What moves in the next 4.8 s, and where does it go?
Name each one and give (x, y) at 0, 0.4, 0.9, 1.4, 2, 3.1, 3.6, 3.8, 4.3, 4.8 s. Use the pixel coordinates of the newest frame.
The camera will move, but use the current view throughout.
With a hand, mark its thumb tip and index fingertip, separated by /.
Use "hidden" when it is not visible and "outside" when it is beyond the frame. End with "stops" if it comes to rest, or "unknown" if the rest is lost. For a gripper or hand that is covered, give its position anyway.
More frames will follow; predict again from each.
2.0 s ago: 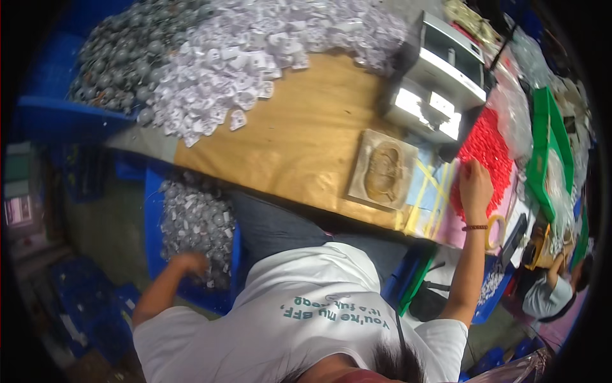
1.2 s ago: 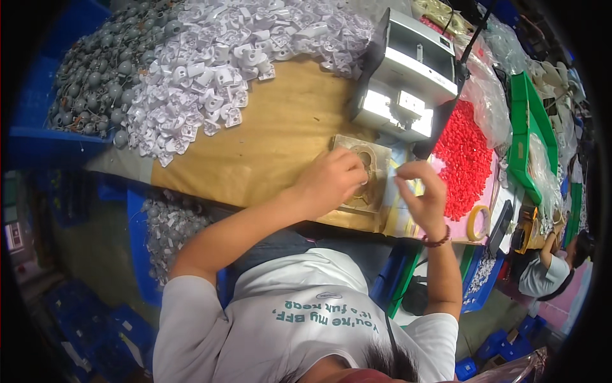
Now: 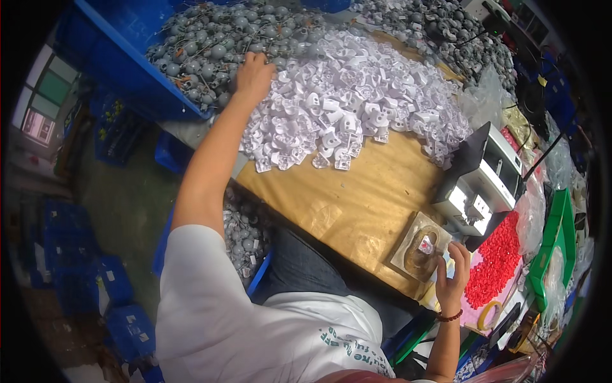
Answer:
black electric screwdriver: (495, 222) (495, 222) (495, 222) (495, 222) (495, 222) (495, 222) (495, 222) (495, 222) (500, 219) (545, 245)
grey ball joints linked by wire: hidden hidden (437, 252) (399, 255) (406, 251) (446, 251) (431, 240) stops
left hand: (272, 74)/(273, 71) (325, 59)/(317, 67) (421, 260)/(439, 247) (405, 269)/(411, 245) (408, 261)/(417, 240) (406, 253)/(427, 245) (406, 253)/(420, 248) (410, 252)/(424, 243) (422, 249)/(432, 237) (421, 249)/(434, 237)
right hand: (443, 262)/(451, 247) (441, 258)/(443, 250) (447, 250)/(447, 227) (428, 261)/(430, 252) (427, 266)/(428, 248) (451, 257)/(464, 246) (430, 249)/(435, 231) (430, 245)/(439, 225) (489, 225)/(504, 220) (527, 221)/(536, 220)

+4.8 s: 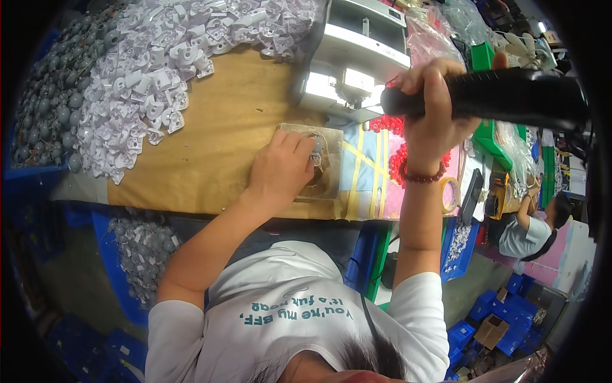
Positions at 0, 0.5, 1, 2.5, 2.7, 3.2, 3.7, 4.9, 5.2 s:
black electric screwdriver: (483, 96) (415, 34) (420, 99) (427, 95) (407, 87) (397, 88) stops
left hand: (309, 163)/(315, 143) (310, 164)/(313, 144) (311, 162)/(310, 147) (310, 164)/(312, 144) (309, 167)/(313, 147) (308, 166)/(312, 148) (312, 164)/(316, 145) (183, 115)/(185, 102) (213, 81)/(216, 74)
right hand: (431, 70)/(448, 65) (366, 40)/(370, 45) (332, 119)/(340, 117) (404, 107)/(424, 96) (384, 125)/(401, 109) (329, 121)/(325, 124) (350, 109)/(342, 110) (418, 135)/(418, 128) (418, 135)/(416, 126)

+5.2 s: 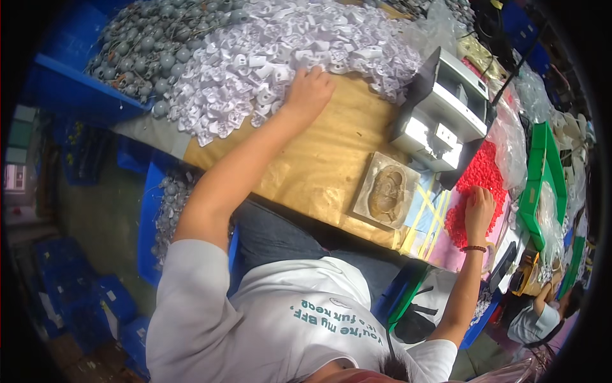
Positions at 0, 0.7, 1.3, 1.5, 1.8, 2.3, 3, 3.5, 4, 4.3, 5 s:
grey ball joints linked by wire: hidden hidden hidden hidden (240, 11) (307, 10) (328, 81) (337, 126) (361, 205) (370, 196) (380, 195)
grey ball joints linked by wire: hidden hidden hidden hidden hidden (314, 58) (338, 124) (334, 127) stops
left hand: (327, 95)/(331, 90) (388, 200)/(398, 190) (292, 73)/(298, 60) (239, 26)/(253, 9) (233, 20)/(245, 2) outside (332, 97)/(344, 77) (342, 153)/(354, 117) (364, 220)/(370, 198) (370, 207)/(377, 184) (376, 200)/(387, 182)
right hand: (475, 198)/(475, 190) (445, 196)/(446, 188) (389, 199)/(395, 191) (392, 200)/(396, 190) (399, 201)/(399, 195) (393, 199)/(394, 191) (409, 193)/(418, 178) (399, 184)/(412, 163) (390, 217)/(389, 203) (394, 206)/(392, 193) (399, 210)/(394, 189)

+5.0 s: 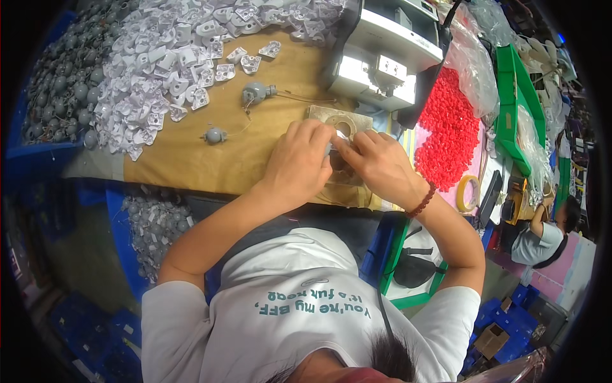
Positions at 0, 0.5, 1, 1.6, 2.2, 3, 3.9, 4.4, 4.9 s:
black electric screwdriver: (426, 81) (426, 81) (426, 81) (426, 81) (426, 81) (506, 81) (458, 85) (456, 126) (441, 103)
grey ball joints linked by wire: (326, 153) (323, 144) (326, 144) (334, 138) (346, 126) (346, 129) (344, 132) hidden hidden
left hand: (324, 159)/(330, 136) (323, 157)/(340, 138) (317, 157)/(337, 142) (324, 156)/(335, 146) (335, 150)/(345, 127) (336, 148)/(345, 129) stops
right hand: (355, 163)/(341, 142) (362, 173)/(349, 149) (382, 140)/(389, 117) (341, 138)/(358, 135) (342, 136)/(354, 115) (468, 56)/(505, 39) (369, 95)/(384, 89) (350, 129)/(377, 93) (354, 120)/(380, 91)

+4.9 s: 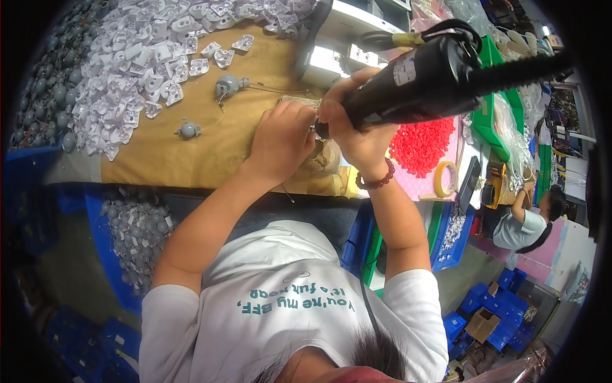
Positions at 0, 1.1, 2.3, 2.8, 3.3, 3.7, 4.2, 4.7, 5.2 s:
black electric screwdriver: (411, 86) (397, 70) stops
grey ball joints linked by wire: (227, 86) (227, 86) (227, 86) (227, 86) (227, 86) (227, 86) (225, 86) (260, 164) (287, 159)
white plastic housing: hidden hidden (247, 53) (239, 58) (275, 58) (312, 132) (306, 129) stops
small red plastic insert: hidden hidden hidden hidden hidden (344, 133) (327, 132) (308, 131) (308, 131)
left hand: (310, 136)/(312, 120) (310, 138)/(313, 120) (83, 191)/(76, 194) (215, 63)/(213, 53) (263, 75)/(273, 66) (304, 145)/(314, 137) (209, 101)/(227, 89) (262, 138)/(263, 138) (302, 167)/(293, 143)
right hand: (324, 106)/(348, 76) (331, 94)/(325, 98) (415, 108)/(417, 98) (414, 109)/(415, 103) (426, 114)/(424, 108) (346, 139)/(348, 129) (316, 143)/(312, 134) (290, 157)/(292, 121) (325, 156)/(315, 141)

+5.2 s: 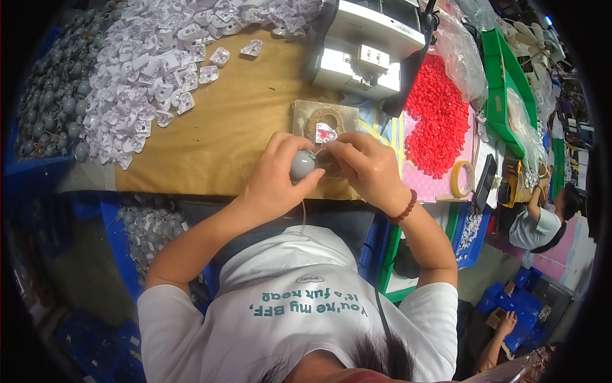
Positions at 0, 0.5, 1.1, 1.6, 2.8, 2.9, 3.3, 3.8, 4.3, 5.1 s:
black electric screwdriver: (409, 71) (409, 71) (409, 71) (409, 71) (409, 71) (409, 71) (409, 71) (498, 69) (402, 42) (371, 59)
grey ball joints linked by wire: (302, 165) (305, 156) (313, 141) (314, 140) (329, 121) (329, 121) (330, 123) (328, 122) (329, 124) hidden
left hand: (317, 172)/(309, 148) (316, 161)/(311, 137) (307, 153)/(326, 131) (304, 154)/(325, 134) (313, 149)/(321, 134) (316, 147)/(322, 129) (322, 140)/(327, 120) (322, 140)/(326, 121) (323, 140)/(325, 119) (321, 145)/(325, 122)
right hand: (341, 161)/(331, 146) (337, 155)/(327, 139) (342, 157)/(331, 141) (373, 150)/(373, 135) (324, 131)/(341, 115) (323, 131)/(341, 114) (409, 73)/(422, 62) (461, 52)/(483, 38) (348, 25)/(369, 11) (321, 108)/(357, 54)

